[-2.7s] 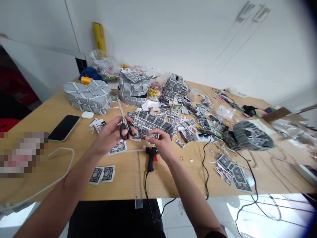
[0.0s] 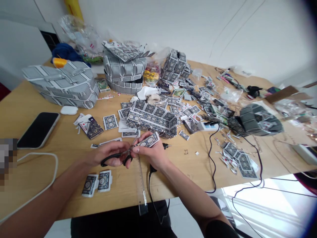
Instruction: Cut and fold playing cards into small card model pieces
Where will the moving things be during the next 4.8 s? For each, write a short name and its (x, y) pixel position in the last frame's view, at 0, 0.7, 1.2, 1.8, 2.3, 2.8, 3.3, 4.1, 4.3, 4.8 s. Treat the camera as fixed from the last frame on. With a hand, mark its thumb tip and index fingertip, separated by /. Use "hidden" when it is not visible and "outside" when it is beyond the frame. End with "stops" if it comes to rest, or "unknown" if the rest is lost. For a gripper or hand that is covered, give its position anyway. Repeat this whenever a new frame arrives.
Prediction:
queen of diamonds playing card: (149, 140) (149, 137) (148, 137) (148, 137) (149, 135) (150, 132) (151, 130) stops
right hand: (133, 150)/(140, 141) (132, 147)/(139, 139) (133, 146)/(139, 139) (133, 147)/(139, 139) (135, 142)/(138, 138) (137, 139)/(138, 140) (140, 137)/(140, 136) stops

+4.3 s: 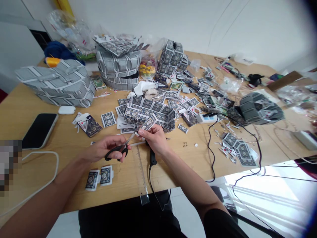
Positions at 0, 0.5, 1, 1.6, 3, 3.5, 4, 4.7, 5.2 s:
black-handled scissors: (124, 146) (128, 146) (128, 147) (127, 146) (130, 145) (131, 146) (132, 145) (128, 140) (129, 142)
left hand: (122, 156)/(127, 151) (123, 157)/(127, 151) (121, 156)/(128, 151) (125, 156)/(129, 151) (126, 156)/(126, 152) (127, 155)/(126, 152) (127, 155)/(125, 152) (125, 142)/(128, 137) (126, 146)/(129, 140)
right hand: (137, 131)/(138, 132) (138, 131)/(139, 132) (137, 132)/(138, 133) (135, 135)/(135, 135) (136, 133)/(137, 134) (136, 133)/(138, 135) (136, 133)/(138, 134) (144, 126)/(142, 118) (147, 123)/(143, 116)

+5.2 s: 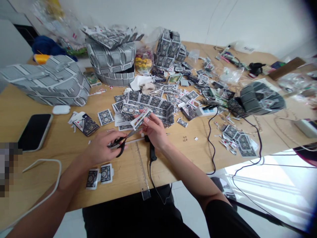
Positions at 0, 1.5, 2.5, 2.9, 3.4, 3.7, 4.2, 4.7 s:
black-handled scissors: (123, 139) (111, 122) (101, 125) stops
queen of diamonds playing card: (141, 119) (132, 127) (127, 128) stops
left hand: (125, 143)/(127, 138) (110, 128)/(107, 130) (111, 127)/(109, 121) (120, 134)/(116, 129) (123, 134)/(123, 127) (122, 134)/(123, 128) (120, 133)/(122, 129) (120, 132)/(122, 128)
right hand: (144, 119)/(140, 112) (133, 128)/(145, 125) (130, 133)/(134, 123) (129, 132)/(135, 124) (126, 135)/(129, 127) (127, 134)/(127, 128) (130, 133)/(126, 125) (132, 131)/(128, 129)

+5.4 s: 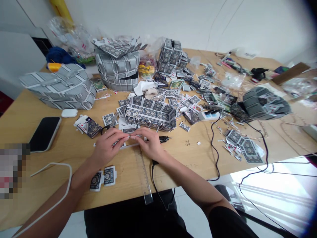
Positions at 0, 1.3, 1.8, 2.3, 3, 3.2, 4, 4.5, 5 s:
queen of diamonds playing card: (129, 133) (128, 138) (128, 139) (128, 138) (127, 138) (128, 135) (129, 143) (131, 138) (134, 136)
left hand: (126, 138)/(128, 137) (126, 137)/(127, 139) (127, 138)/(125, 141) (125, 136)/(121, 141) (117, 129)/(119, 138) (120, 132)/(122, 135) (125, 135)/(123, 128) (129, 139)/(127, 133) (118, 130)/(118, 129)
right hand: (131, 137)/(130, 137) (128, 139)/(135, 141) (128, 139)/(138, 141) (131, 135)/(138, 139) (132, 133)/(138, 138) (133, 132)/(139, 137) (126, 152)/(128, 135) (126, 148)/(131, 138) (127, 145)/(131, 136)

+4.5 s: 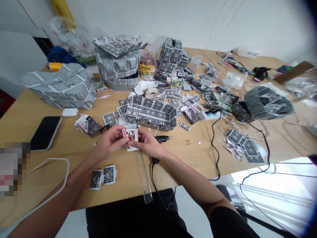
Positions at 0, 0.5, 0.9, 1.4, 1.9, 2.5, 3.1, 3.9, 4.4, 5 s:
black-handled scissors: (106, 128) (109, 128) (111, 128) (112, 125) (121, 130) (125, 139) (121, 140) (120, 141) (123, 145) (128, 144)
queen of diamonds playing card: (131, 137) (135, 135) (139, 130) (141, 126) (144, 124) (147, 121) (147, 123) (146, 122) (143, 125) (148, 125)
left hand: (129, 138)/(127, 132) (119, 129)/(119, 128) (113, 129)/(110, 128) (113, 129)/(113, 124) (127, 137)/(122, 128) (130, 144)/(128, 136) (132, 146)/(129, 137) (132, 147)/(129, 139) (133, 148)/(130, 142) (134, 150)/(131, 144)
right hand: (126, 147)/(131, 137) (127, 144)/(131, 135) (132, 134)/(135, 131) (133, 132)/(137, 128) (136, 129)/(138, 127) (138, 127)/(140, 124) (136, 127)/(139, 126) (137, 127)/(140, 126) (136, 129)/(139, 126) (138, 129)/(137, 125)

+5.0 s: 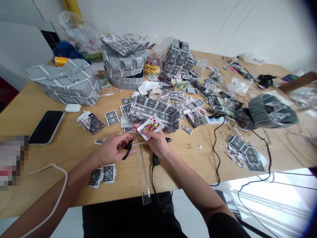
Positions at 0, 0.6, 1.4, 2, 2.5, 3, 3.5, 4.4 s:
queen of diamonds playing card: (151, 126) (149, 123) (146, 123) (146, 122) (147, 123) stops
left hand: (135, 151)/(133, 144) (132, 148)/(133, 144) stops
right hand: (141, 130)/(140, 126) (140, 129)/(140, 129) (137, 131)/(139, 131) (138, 130)/(140, 131) (139, 131)/(141, 131) (139, 130)/(142, 132) (141, 129)/(142, 131) (143, 127)/(142, 129)

